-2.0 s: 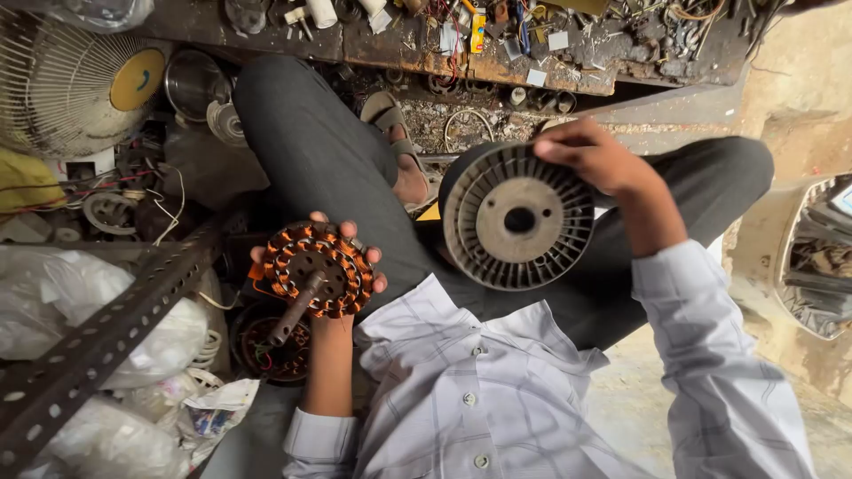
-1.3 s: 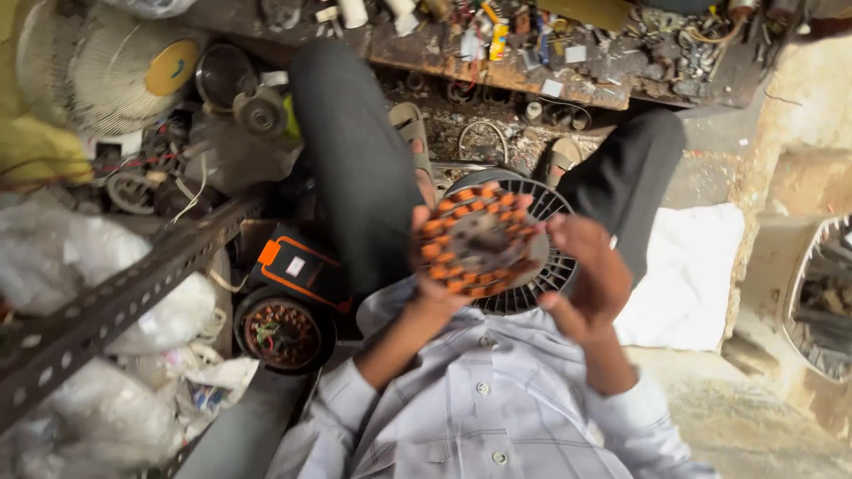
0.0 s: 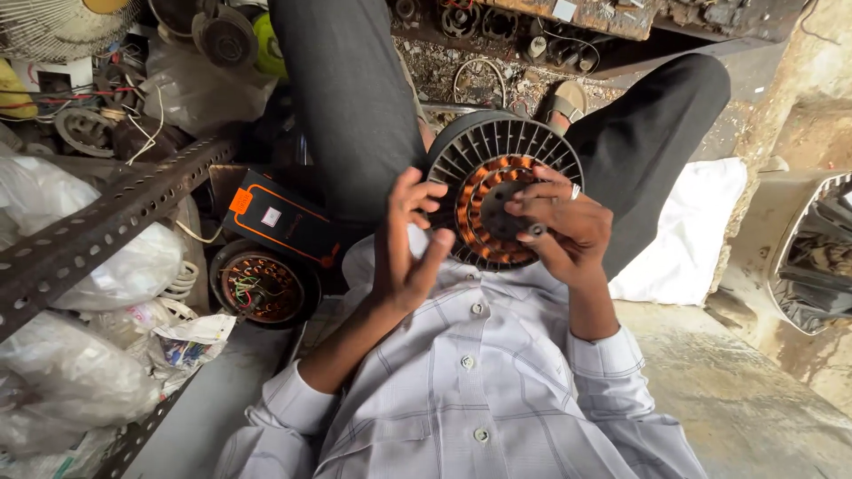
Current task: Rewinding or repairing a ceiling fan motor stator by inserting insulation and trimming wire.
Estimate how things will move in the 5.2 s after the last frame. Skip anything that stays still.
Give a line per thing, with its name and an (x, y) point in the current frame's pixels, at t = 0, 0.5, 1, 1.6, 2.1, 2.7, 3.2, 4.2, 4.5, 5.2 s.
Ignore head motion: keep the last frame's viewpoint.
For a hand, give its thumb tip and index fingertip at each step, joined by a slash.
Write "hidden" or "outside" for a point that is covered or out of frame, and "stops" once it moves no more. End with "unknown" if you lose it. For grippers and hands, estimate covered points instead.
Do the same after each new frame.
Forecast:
copper-wound fan stator with shaft: (510, 210) (505, 201) (508, 210) (512, 204) (515, 200) (516, 196) (523, 232) (519, 214) (517, 207) (503, 209)
left hand: (445, 231)/(416, 172) (506, 264)/(505, 238) (506, 258)/(502, 248) (491, 235)/(482, 223) (508, 258)/(501, 240) (547, 239)/(540, 208) (502, 153)/(521, 175) (472, 170)/(487, 158) (497, 168)/(505, 182) (494, 180)/(497, 176)
right hand: (522, 230)/(519, 212) (557, 231)/(560, 230) (550, 251)/(555, 245) (511, 246)/(517, 234) (534, 231)/(539, 226) (622, 244)/(613, 210) (580, 232)/(560, 202) (582, 204)/(559, 183) (587, 191)/(561, 174) (572, 217)/(570, 209)

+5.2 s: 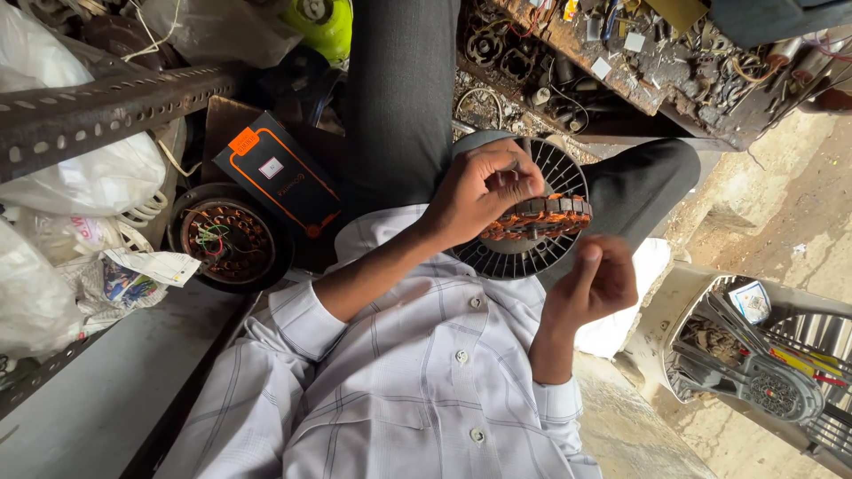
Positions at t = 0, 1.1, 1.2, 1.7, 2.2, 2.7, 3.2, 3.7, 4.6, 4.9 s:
left hand: (542, 187)/(538, 186) (528, 187)/(529, 202) (528, 186)/(529, 202) (520, 203)/(515, 195) (554, 160)/(554, 155) (558, 147)/(552, 144) (553, 131)/(548, 136) (531, 172)/(537, 161) (525, 229)/(528, 199) (524, 193)/(528, 148)
right hand: (591, 246)/(587, 240) (543, 222)/(543, 228) (548, 225)/(547, 232) (530, 208)/(548, 200) (579, 220)/(584, 224) (603, 203)/(602, 202) (551, 157)/(538, 170) (567, 201)/(573, 208) (534, 263)/(527, 263) (540, 260)/(532, 253)

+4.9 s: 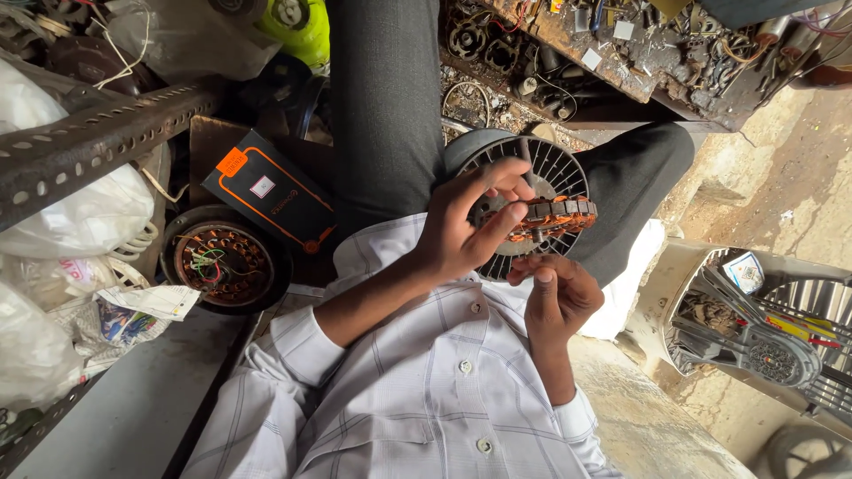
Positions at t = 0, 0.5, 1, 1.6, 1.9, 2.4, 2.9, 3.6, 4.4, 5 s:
copper-wound fan stator with shaft: (541, 217) (535, 220) (533, 222) (579, 237) (596, 254) (586, 247) (577, 251) (572, 249) stops
left hand: (523, 207)/(524, 163) (532, 194)/(542, 173) (528, 193)/(532, 179) (562, 306)/(572, 305) (566, 273)/(556, 263) (553, 254)/(551, 238) (538, 253)/(552, 252) (539, 252)/(545, 252) stops
right hand: (543, 269)/(534, 262) (549, 263)/(543, 254) (547, 275)/(541, 272) (547, 301)/(553, 293) (556, 309)/(558, 301) (576, 318)/(557, 310) (582, 331)/(564, 311) (560, 319)/(552, 316) (548, 302)/(547, 312) (536, 305)/(619, 245)

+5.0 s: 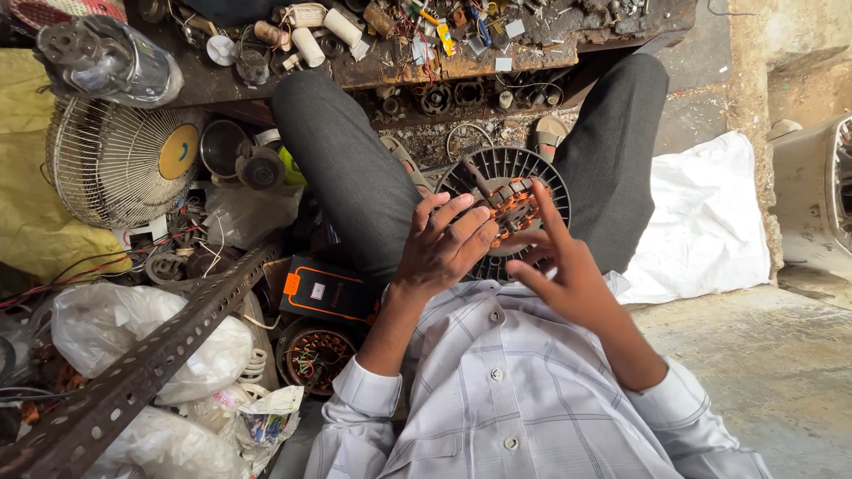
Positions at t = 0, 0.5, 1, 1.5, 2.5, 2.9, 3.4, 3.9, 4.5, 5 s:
right hand: (507, 269)/(537, 183) (516, 258)/(546, 191) (530, 256)/(536, 245) (510, 274)/(532, 192) (522, 292)/(524, 289) (519, 269)/(540, 223) (554, 306)/(526, 223) (574, 287)/(537, 246) (508, 297)/(523, 290) (519, 285)/(526, 231)

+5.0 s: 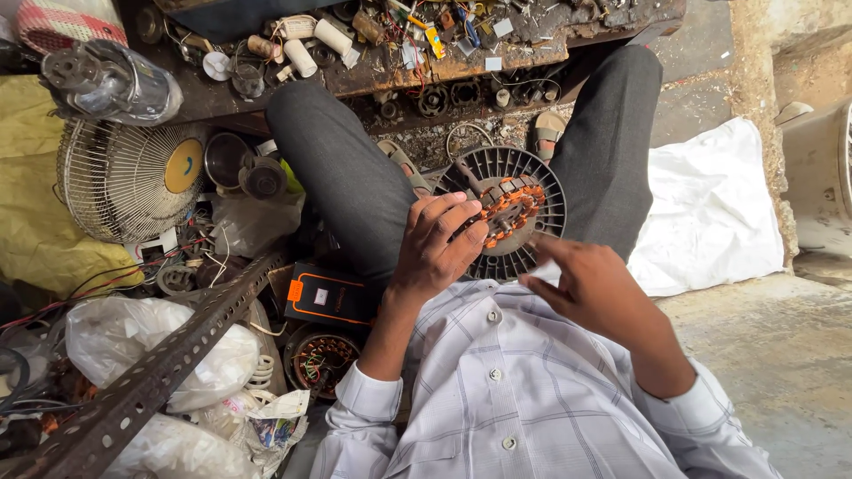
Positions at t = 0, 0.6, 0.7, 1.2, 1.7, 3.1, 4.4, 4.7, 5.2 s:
copper-wound fan stator with shaft: (502, 210) (501, 210) (498, 214) (502, 214) (502, 214) (501, 210) (488, 213) (482, 204) (478, 207)
right hand: (520, 280)/(525, 226) (524, 306)/(498, 236) (511, 295)/(511, 214) (512, 308)/(501, 264) (520, 329)/(490, 251) (520, 331)/(492, 283) (536, 224)/(534, 206) (471, 180)/(466, 160) (454, 184)/(455, 173)

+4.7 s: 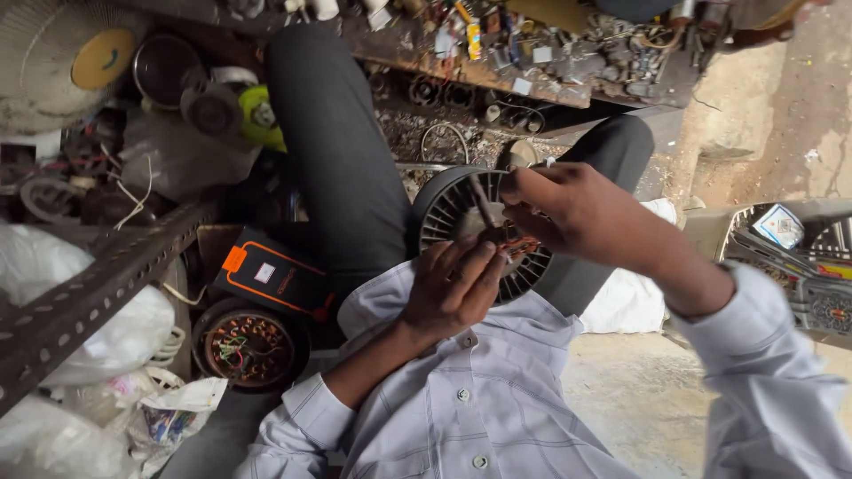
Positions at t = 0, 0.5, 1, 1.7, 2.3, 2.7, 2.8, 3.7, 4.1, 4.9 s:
copper-wound fan stator with shaft: (506, 242) (496, 240) (494, 240) (481, 237) (489, 237) (489, 238) (490, 238) (491, 231) (489, 231) (496, 225)
left hand: (494, 274)/(499, 253) (493, 279)/(503, 254) (494, 277)/(478, 256) (502, 269)/(469, 229) (508, 282)/(506, 250) (508, 279)/(500, 252) (505, 274)/(499, 251) (485, 280)/(498, 266) (452, 236)/(442, 205) (494, 276)/(506, 232)
right hand: (512, 218)/(519, 200) (486, 211)/(492, 200) (486, 210)/(488, 199) (528, 264)/(535, 252) (500, 215)/(508, 213) (484, 217)/(501, 203) (477, 216)/(496, 202) (473, 190)/(471, 191) (468, 188)/(476, 180) (535, 233)/(538, 223)

